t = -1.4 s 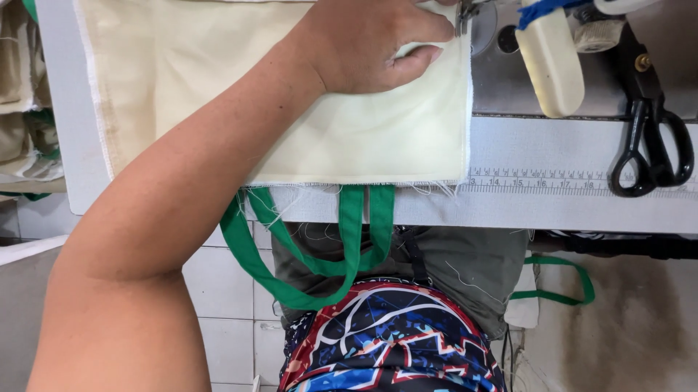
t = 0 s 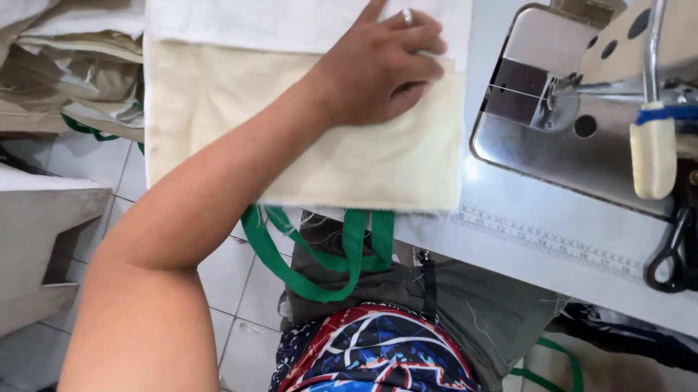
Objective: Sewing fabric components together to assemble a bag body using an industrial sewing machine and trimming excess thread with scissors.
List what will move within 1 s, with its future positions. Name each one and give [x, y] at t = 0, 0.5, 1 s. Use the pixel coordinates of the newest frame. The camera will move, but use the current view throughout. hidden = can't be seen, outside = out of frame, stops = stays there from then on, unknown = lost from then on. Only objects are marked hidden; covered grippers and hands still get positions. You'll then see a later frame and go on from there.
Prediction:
cream and white fabric bag with green handles: [300, 71] [299, 116] [297, 166]

